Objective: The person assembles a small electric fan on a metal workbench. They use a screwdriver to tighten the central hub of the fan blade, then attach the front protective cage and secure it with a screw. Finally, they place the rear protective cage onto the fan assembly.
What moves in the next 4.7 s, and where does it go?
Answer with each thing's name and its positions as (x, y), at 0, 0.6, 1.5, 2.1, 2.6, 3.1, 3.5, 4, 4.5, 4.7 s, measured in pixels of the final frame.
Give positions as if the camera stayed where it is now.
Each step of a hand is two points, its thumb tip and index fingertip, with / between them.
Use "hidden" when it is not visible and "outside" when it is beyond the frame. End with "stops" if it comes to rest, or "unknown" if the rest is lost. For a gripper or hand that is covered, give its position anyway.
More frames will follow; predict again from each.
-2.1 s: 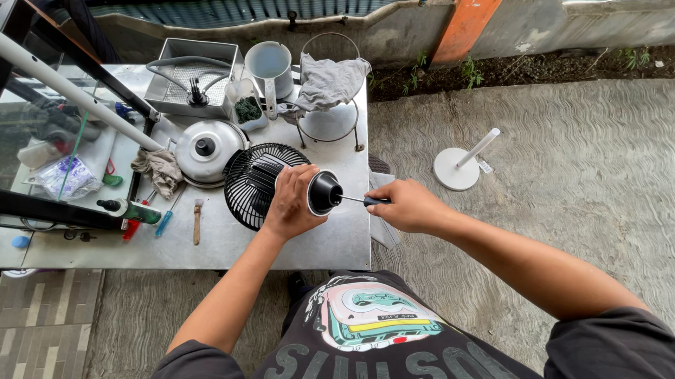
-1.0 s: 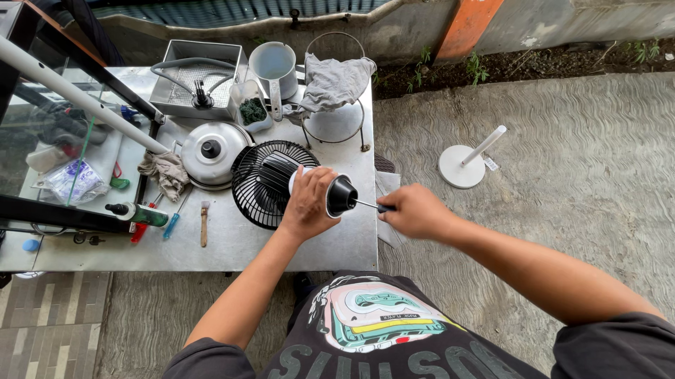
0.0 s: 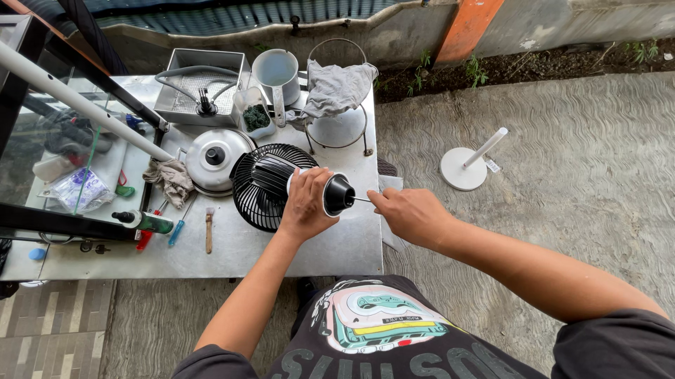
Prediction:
small black and white electric fan: (285, 184) (284, 183) (283, 185) (279, 182) (271, 187) (256, 190) (250, 187) stops
screwdriver with dark blue-black handle: (377, 202) (374, 209) (376, 209) (370, 205) (368, 210) (334, 205) (314, 179) (315, 194) (310, 202) (310, 202)
left hand: (338, 210)/(331, 173) (336, 213)/(329, 174) (334, 215)/(333, 179) (333, 212)/(326, 173) (326, 214)/(319, 176) (300, 217)/(273, 181) (287, 211)/(253, 178) (285, 210)/(245, 174) (286, 212)/(250, 175) (288, 210)/(253, 174)
right hand: (384, 212)/(374, 194) (376, 215)/(364, 208) (377, 215)/(358, 203) (385, 223)/(365, 201) (366, 209)/(353, 206) (344, 211)/(324, 205) (309, 196)/(309, 186) (324, 206)/(306, 191) (320, 208)/(305, 202) (317, 212)/(313, 208)

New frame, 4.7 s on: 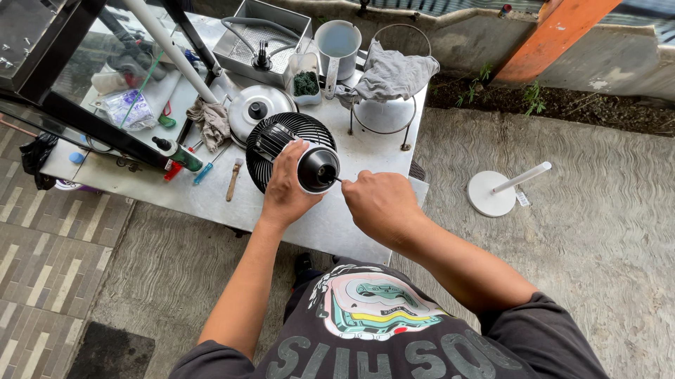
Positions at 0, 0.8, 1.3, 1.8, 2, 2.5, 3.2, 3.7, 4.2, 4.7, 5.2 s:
screwdriver with dark blue-black handle: (355, 186) (352, 180) (348, 180) (353, 182) (353, 184) (354, 183) (354, 186) (353, 187) (357, 188) (359, 188) (353, 205)
left hand: (326, 188)/(305, 144) (322, 187)/(296, 144) (322, 186)/(297, 144) (321, 186)/(296, 144) (323, 188)/(299, 146) (322, 186)/(299, 145) (323, 187)/(301, 145) (324, 189)/(302, 147) (329, 194)/(305, 145) (292, 184)/(293, 170) (289, 166)/(327, 165)
right hand: (359, 198)/(356, 194) (362, 190)/(341, 177) (359, 185)/(335, 175) (364, 190)/(341, 179) (362, 195)/(346, 181) (364, 193)/(344, 178) (365, 193)/(342, 181) (365, 195)/(342, 184) (366, 195)/(345, 185) (370, 198)/(349, 184) (356, 216)/(347, 200)

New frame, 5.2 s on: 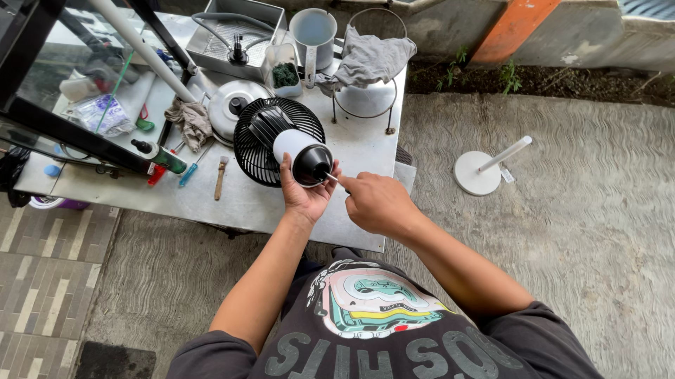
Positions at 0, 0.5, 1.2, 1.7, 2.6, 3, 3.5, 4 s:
screwdriver with dark blue-black handle: (349, 186) (354, 198) (342, 210) (333, 214) (325, 216) (329, 213) (332, 211) (329, 216)
left hand: (282, 153)/(319, 152) (288, 158)/(319, 160) (292, 166)/(321, 168) (280, 165)/(312, 168) (275, 165)/(308, 165) (278, 164)/(310, 165) (281, 164)/(314, 165) (280, 164)/(315, 165)
right hand: (353, 197)/(343, 182) (351, 195)/(335, 187) (341, 219)/(342, 215) (340, 229)/(327, 212) (330, 227)/(319, 206) (330, 223)/(339, 226) (334, 222)/(339, 222) (337, 234)/(326, 221)

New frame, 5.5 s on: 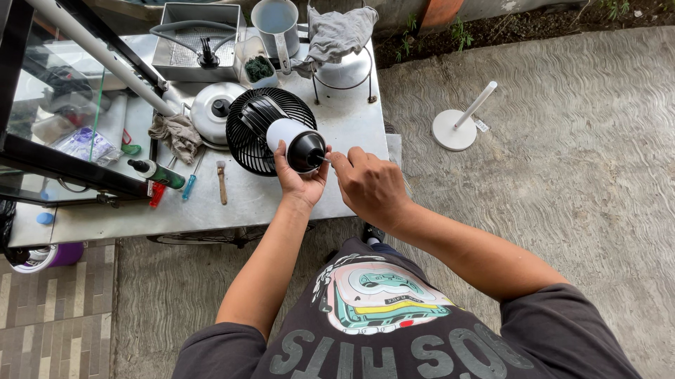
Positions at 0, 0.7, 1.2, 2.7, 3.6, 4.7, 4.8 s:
screwdriver with dark blue-black handle: (342, 165) (347, 165) (353, 177) (349, 181) (350, 182) stops
left hand: (279, 141)/(310, 139) (288, 142)/(313, 143) (300, 146)/(319, 148) (295, 148)/(313, 149) (303, 149)/(321, 151) stops
right hand: (342, 169)/(339, 160) (350, 174)/(358, 167) (354, 180)/(350, 169) (356, 194)/(342, 173) (357, 195)/(349, 178) (354, 187)/(345, 181) (345, 181)/(339, 172)

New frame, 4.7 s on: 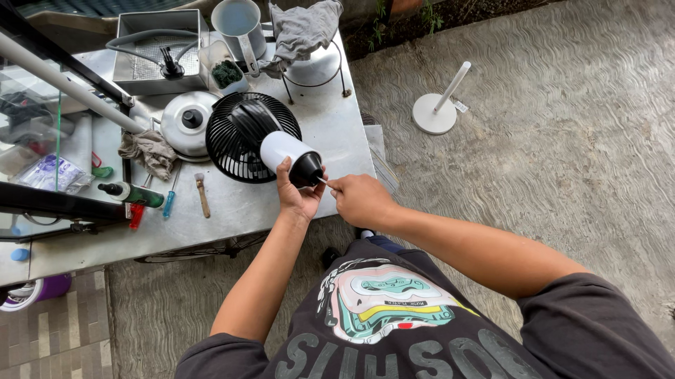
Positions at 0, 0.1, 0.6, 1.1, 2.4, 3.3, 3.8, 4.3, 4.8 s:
small black and white electric fan: (266, 139) (263, 141) (261, 140) (260, 143) (262, 141) (258, 133) (245, 156) (241, 159) (240, 158)
screwdriver with dark blue-black handle: (339, 188) (338, 189) (329, 187) (327, 182) (333, 178) (346, 125) (312, 114) (298, 125) (298, 125)
left hand: (288, 160)/(301, 159) (283, 159)/(303, 158) (280, 159)/(300, 156) (277, 159)/(300, 156) (280, 157)/(299, 156) (265, 146)/(298, 139) (273, 161)/(293, 153) (279, 154)/(293, 152) (275, 151)/(292, 149)
right hand: (338, 192)/(329, 187) (328, 187)/(321, 178) (331, 200)/(322, 180) (341, 204)/(328, 179) (334, 191)/(329, 178) (352, 140)/(351, 137) (319, 130)/(321, 120) (312, 147)/(306, 150) (309, 142)/(299, 144)

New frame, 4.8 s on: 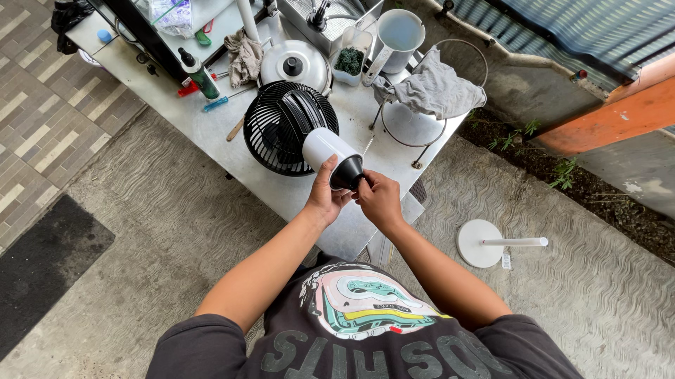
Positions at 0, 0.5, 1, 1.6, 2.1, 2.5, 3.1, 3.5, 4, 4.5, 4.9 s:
small black and white electric fan: (303, 135) (304, 152) (308, 156) (317, 162) (322, 168) (318, 178) (319, 176) (333, 164) (337, 153) (343, 156) (344, 165)
left hand: (332, 158)/(346, 165) (339, 176)/(339, 182) (324, 181)/(329, 190) (281, 182)/(261, 172) (293, 184)/(264, 148) (283, 178)/(260, 164) (265, 161)/(269, 153) (290, 157)/(289, 170) (310, 154)/(310, 169) (291, 181)/(302, 185) (229, 200)/(237, 212)
right hand: (362, 178)/(355, 170) (372, 186)/(368, 179) (370, 209)/(369, 184) (341, 225)/(367, 185) (342, 225)/(366, 196) (338, 232)/(366, 204) (369, 215)/(363, 204) (388, 187)/(367, 200) (385, 185)/(392, 169) (373, 204)/(386, 187) (323, 207)/(328, 219)

